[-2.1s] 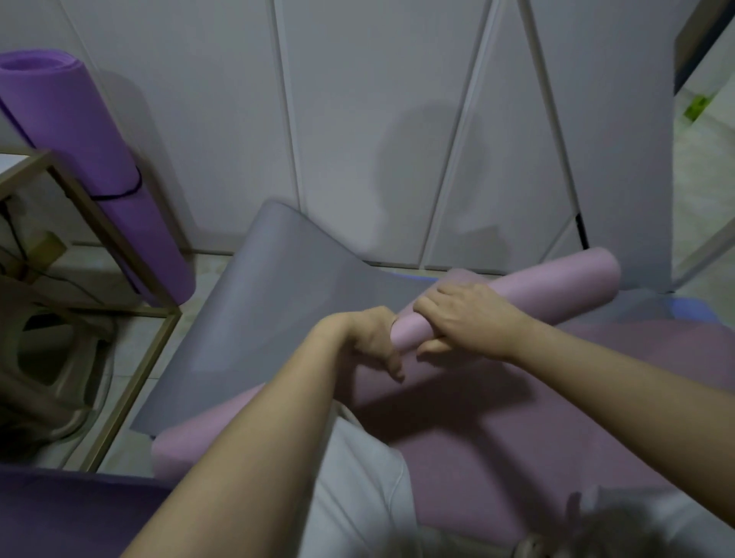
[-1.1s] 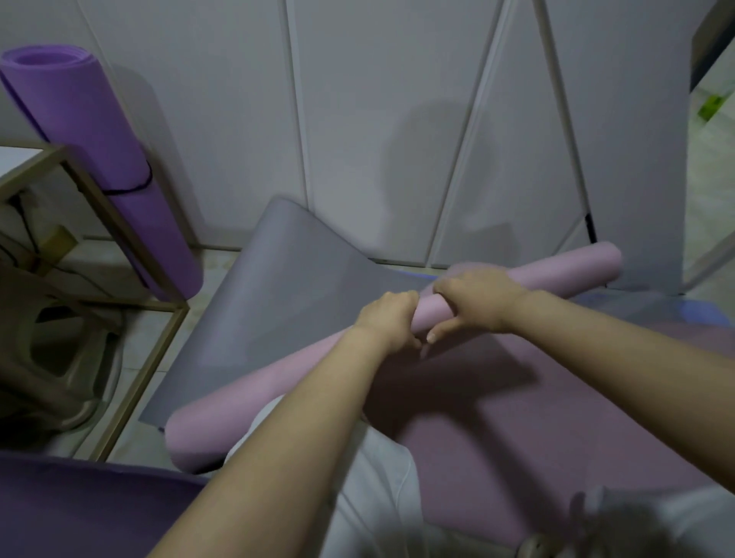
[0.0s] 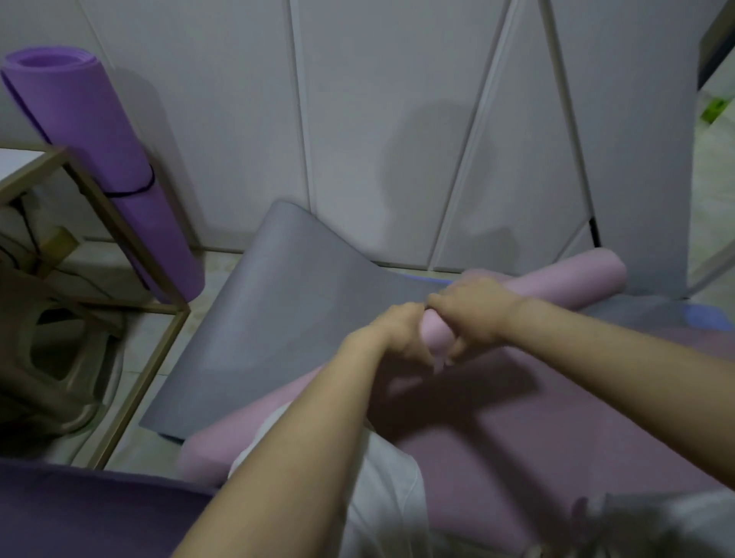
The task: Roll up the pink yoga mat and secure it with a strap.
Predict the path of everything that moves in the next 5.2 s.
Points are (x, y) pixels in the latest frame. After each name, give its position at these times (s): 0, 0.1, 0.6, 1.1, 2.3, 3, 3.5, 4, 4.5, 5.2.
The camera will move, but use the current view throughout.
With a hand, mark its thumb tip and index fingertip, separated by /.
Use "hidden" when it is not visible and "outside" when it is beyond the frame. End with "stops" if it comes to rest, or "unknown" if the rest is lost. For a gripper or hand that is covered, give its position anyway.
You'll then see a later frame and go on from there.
pink yoga mat: (439, 343) (431, 359) (440, 347) (447, 356) (452, 356) (464, 354) (470, 366) (463, 367) (474, 369) (476, 369)
left hand: (434, 366)/(431, 323) (423, 387)/(429, 351) (438, 366)/(428, 314) (447, 377)/(442, 340) (453, 388)/(443, 363) (476, 382)/(449, 318) (475, 402)/(465, 351) (465, 401)/(452, 340) (474, 397)/(459, 345) (481, 390)/(460, 339)
right hand: (442, 359)/(431, 311) (434, 369)/(427, 320) (444, 377)/(439, 338) (462, 364)/(442, 316) (452, 375)/(445, 317) (468, 373)/(481, 340) (479, 402)/(471, 359) (478, 396)/(468, 352) (484, 390)/(470, 355) (485, 388)/(477, 343)

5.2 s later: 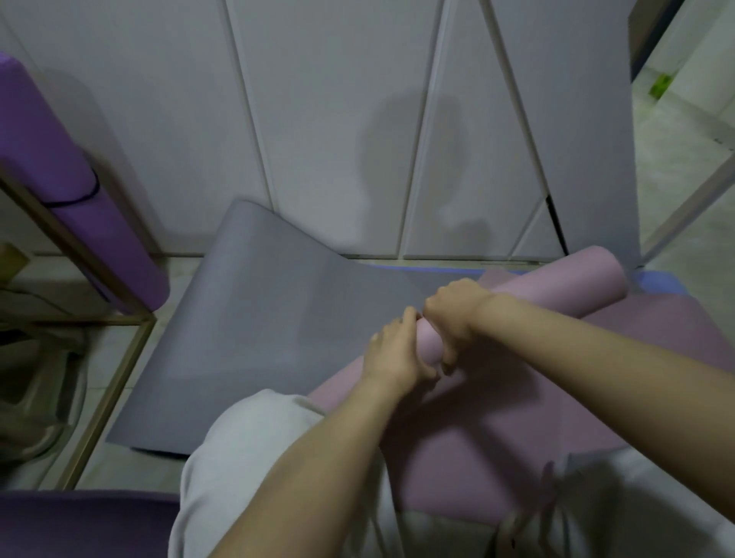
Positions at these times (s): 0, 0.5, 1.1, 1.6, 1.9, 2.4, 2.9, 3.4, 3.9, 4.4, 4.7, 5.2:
pink yoga mat: (432, 350) (444, 356) (455, 363) (460, 375) (469, 386) (475, 397) (484, 405) (488, 419) (491, 423) (509, 432) (510, 432) (524, 438)
left hand: (438, 370)/(416, 323) (451, 378)/(424, 337) (462, 392)/(442, 347) (472, 410)/(442, 357) (471, 415)/(453, 367) (487, 431)/(457, 366) (487, 432)/(465, 378) (488, 455)/(475, 369) (489, 452)/(470, 387) (507, 480)/(489, 402) (509, 476)/(494, 402) (511, 476)/(502, 414)
right hand: (439, 367)/(431, 325) (456, 378)/(444, 336) (463, 378)/(458, 329) (469, 401)/(477, 360) (492, 409)/(465, 344) (493, 420)/(481, 371) (509, 424)/(471, 359) (506, 433)/(477, 370) (510, 438)/(482, 390) (532, 449)/(503, 388) (538, 457)/(512, 391) (549, 471)/(533, 412)

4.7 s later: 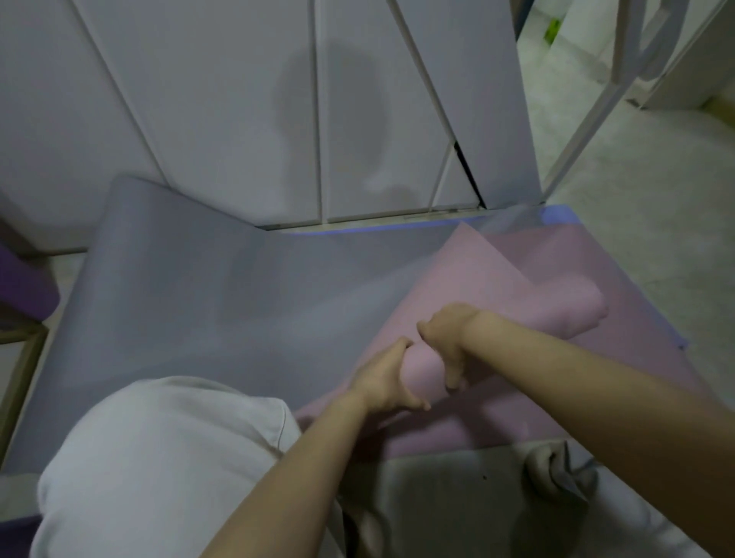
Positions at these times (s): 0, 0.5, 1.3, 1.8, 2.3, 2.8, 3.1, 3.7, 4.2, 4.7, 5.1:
pink yoga mat: (427, 366) (440, 369) (444, 360) (454, 365) (448, 366) (461, 366) (521, 326) (503, 388) (555, 349) (518, 383) (522, 387)
left hand: (430, 404)/(413, 343) (432, 404)/(421, 352) (442, 393)/(424, 333) (441, 397)/(427, 346) (438, 399)/(424, 339) (446, 397)/(434, 341) (453, 399)/(444, 338) (493, 433)/(469, 366) (486, 412)/(476, 353) (506, 420)/(485, 350) (504, 412)/(497, 353)
right hand: (450, 382)/(426, 329) (459, 392)/(446, 344) (466, 369)/(444, 317) (474, 380)/(457, 330) (469, 362)/(441, 320) (488, 374)/(467, 325) (498, 374)/(485, 352) (530, 409)/(512, 354) (536, 390)/(523, 363) (545, 389)/(518, 336) (542, 379)/(523, 344)

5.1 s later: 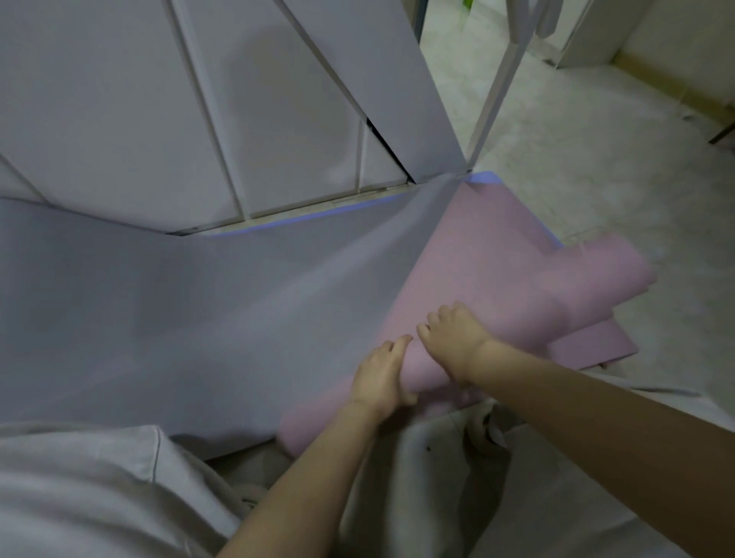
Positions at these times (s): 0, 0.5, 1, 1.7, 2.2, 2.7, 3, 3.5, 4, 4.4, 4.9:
pink yoga mat: (430, 362) (431, 360) (449, 355) (437, 306) (390, 357) (395, 360) (397, 355) (399, 355) (400, 351) (468, 337) (434, 358)
left hand: (417, 389)/(407, 332) (422, 395)/(410, 331) (427, 383)/(418, 331) (346, 359)/(348, 311) (355, 391)/(358, 334) (363, 396)/(372, 344) (376, 392)/(388, 339) (381, 423)/(371, 345) (375, 389)/(380, 333) (385, 390)/(398, 330) (421, 436)/(402, 354)
right hand: (442, 352)/(425, 319) (442, 341)/(423, 313) (472, 373)/(455, 321) (401, 341)/(389, 314) (397, 380)/(391, 330) (401, 393)/(405, 347) (436, 403)/(424, 367) (419, 381)/(408, 328) (404, 383)/(407, 333) (430, 374)/(408, 322) (445, 387)/(441, 326)

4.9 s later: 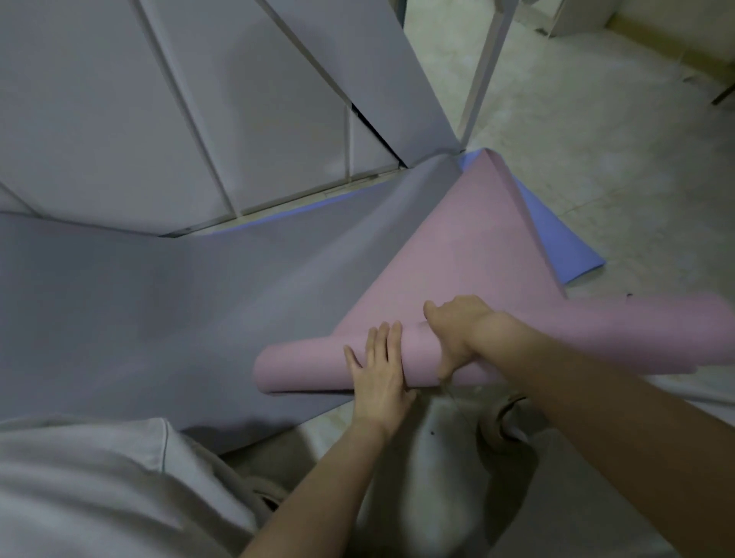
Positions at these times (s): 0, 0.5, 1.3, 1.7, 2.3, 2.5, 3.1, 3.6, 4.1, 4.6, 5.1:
pink yoga mat: (427, 343) (504, 314) (400, 309) (379, 326) (377, 334) (376, 334) (379, 336) (403, 326) (348, 260) (286, 215) (256, 241)
left hand: (419, 421)/(396, 341) (428, 365)/(427, 316) (364, 371)/(364, 326) (365, 363)/(359, 326) (329, 331)/(316, 311) (315, 327)/(299, 302) (315, 323)/(285, 303) (325, 331)/(315, 319) (250, 237)/(245, 224) (124, 206)/(119, 186) (141, 234)/(110, 218)
right hand: (439, 371)/(432, 310) (454, 339)/(444, 305) (409, 361)/(383, 316) (415, 378)/(398, 335) (409, 353)/(391, 328) (413, 356)/(393, 330) (417, 360)/(393, 332) (438, 351)/(409, 325) (399, 323)/(382, 281) (362, 274)/(334, 227) (348, 280)/(313, 236)

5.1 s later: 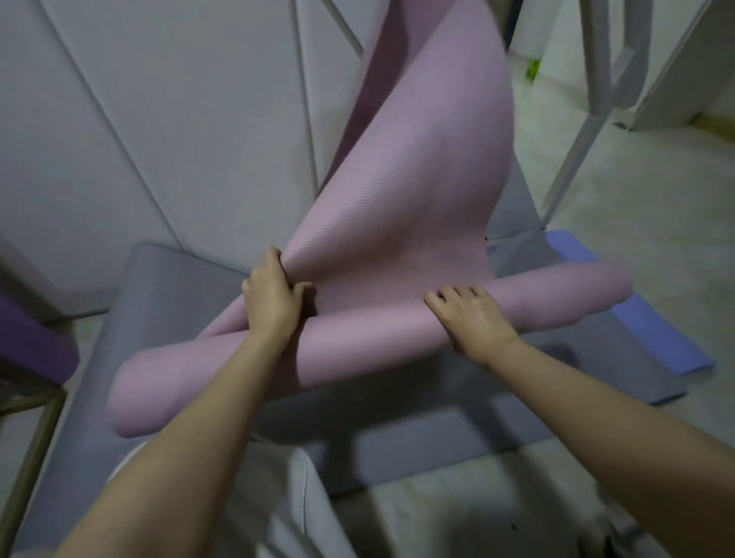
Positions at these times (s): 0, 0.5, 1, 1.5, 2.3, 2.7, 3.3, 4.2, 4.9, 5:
pink yoga mat: (390, 299) (414, 343) (437, 381) (453, 391) (450, 390) (459, 405) (463, 421) (469, 428) (466, 442) (464, 444)
left hand: (300, 282)/(282, 267) (365, 355)/(365, 357) (432, 421)/(409, 367) (446, 453)/(434, 367) (438, 440)/(441, 372) (440, 458)/(443, 377) (444, 463)/(460, 396) (444, 470)/(457, 390) (429, 461)/(470, 418) (427, 464)/(467, 421)
right hand: (468, 346)/(439, 301) (454, 380)/(429, 331) (482, 411)/(454, 355) (481, 436)/(465, 381) (483, 421)/(459, 364) (480, 450)/(480, 382) (476, 460)/(475, 394) (481, 463)/(488, 407) (487, 501)/(494, 412) (482, 492)/(488, 409)

